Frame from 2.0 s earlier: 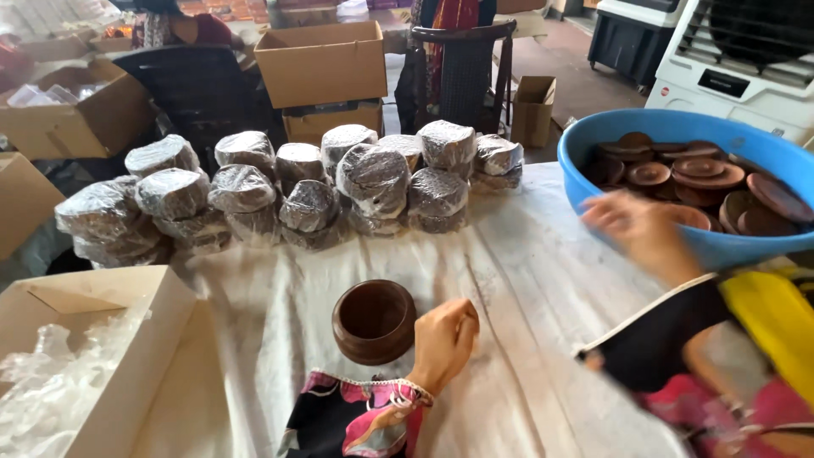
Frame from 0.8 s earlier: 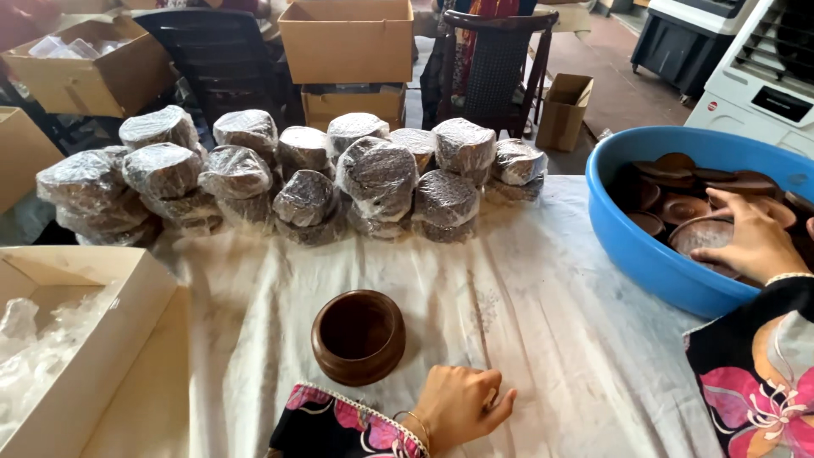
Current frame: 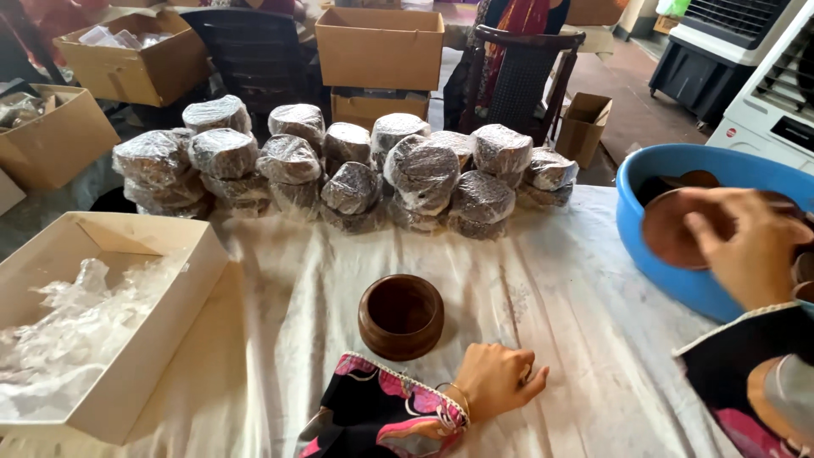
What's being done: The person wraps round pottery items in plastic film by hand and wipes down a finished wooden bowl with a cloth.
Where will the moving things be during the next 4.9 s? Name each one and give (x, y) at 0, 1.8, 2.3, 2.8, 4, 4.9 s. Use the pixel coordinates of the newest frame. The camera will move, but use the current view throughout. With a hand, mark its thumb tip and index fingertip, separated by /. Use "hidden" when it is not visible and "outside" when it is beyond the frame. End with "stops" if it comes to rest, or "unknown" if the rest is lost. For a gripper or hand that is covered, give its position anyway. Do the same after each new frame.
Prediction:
plain reddish wooden disc with dark rim: (687, 229) (534, 332) stops
left hand: (545, 371)/(517, 381) (545, 389)/(518, 392) (544, 395)/(518, 400) (539, 395)/(512, 393) (535, 385)/(509, 386) (533, 385)/(509, 386)
right hand: (692, 215)/(695, 199) (585, 284)/(588, 249) unknown

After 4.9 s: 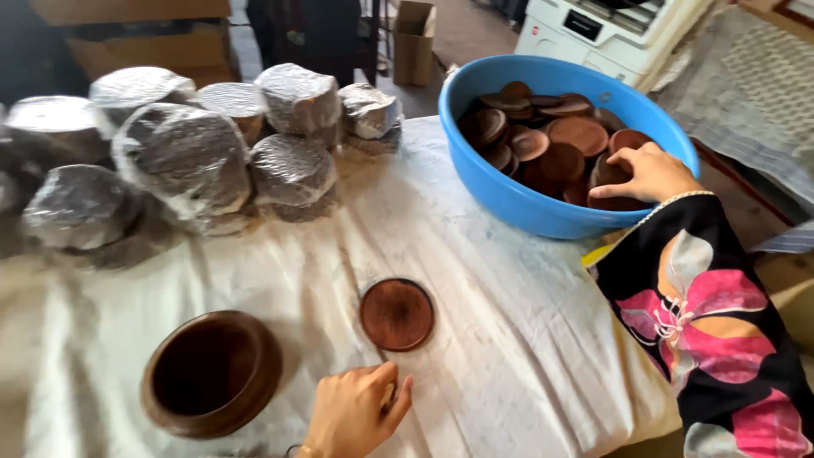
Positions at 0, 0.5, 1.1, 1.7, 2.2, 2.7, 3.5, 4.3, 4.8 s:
plain reddish wooden disc with dark rim: (397, 314) (397, 314) (397, 314) hidden hidden hidden (452, 268) (530, 127) (524, 182)
dark carved wooden disc: (616, 186) (600, 169) (566, 132) (382, 339) (381, 331) (449, 261) (379, 343) stops
left hand: (409, 384)/(384, 395) (412, 382)/(387, 399) (412, 390)/(385, 403) (414, 395)/(395, 396) (414, 393)/(388, 402) (416, 391)/(391, 404) (416, 393)/(389, 405) (415, 396)/(389, 410) (410, 398)/(381, 417)

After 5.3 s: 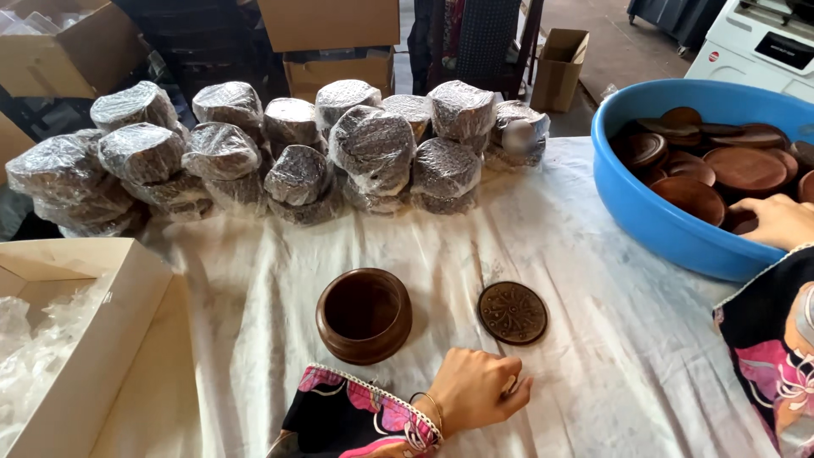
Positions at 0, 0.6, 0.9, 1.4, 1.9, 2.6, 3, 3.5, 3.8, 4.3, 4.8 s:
plain brown wooden disc: hidden hidden hidden hidden hidden (756, 228) (717, 202) stops
rimmed brown wooden disc: hidden hidden hidden hidden hidden hidden (794, 245) (801, 200) (726, 222) stops
glossy red-brown wooden disc: outside outside outside outside outside outside outside outside outside outside (594, 272)
left hand: (526, 383)/(498, 388) (527, 386)/(496, 391) (529, 387)/(499, 392) (531, 393)/(500, 398) (534, 401)/(502, 407) (524, 399)/(496, 405) (522, 401)/(494, 405) (515, 396)/(490, 396) (514, 396)/(489, 397) (524, 392)/(497, 394) (526, 396)/(499, 400)
right hand: (728, 244)/(732, 214) (731, 207)/(735, 213) (746, 217)/(735, 203) (740, 242)/(764, 212) unknown

